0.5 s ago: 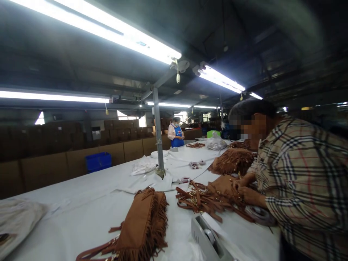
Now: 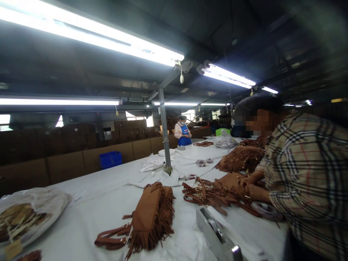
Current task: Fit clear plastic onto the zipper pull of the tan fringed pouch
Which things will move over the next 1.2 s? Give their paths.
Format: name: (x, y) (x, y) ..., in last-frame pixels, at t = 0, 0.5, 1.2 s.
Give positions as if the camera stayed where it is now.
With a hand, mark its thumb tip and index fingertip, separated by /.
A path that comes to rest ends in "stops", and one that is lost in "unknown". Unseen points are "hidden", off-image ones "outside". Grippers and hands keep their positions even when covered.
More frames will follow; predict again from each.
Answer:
left hand: (164, 206)/(154, 194) outside outside

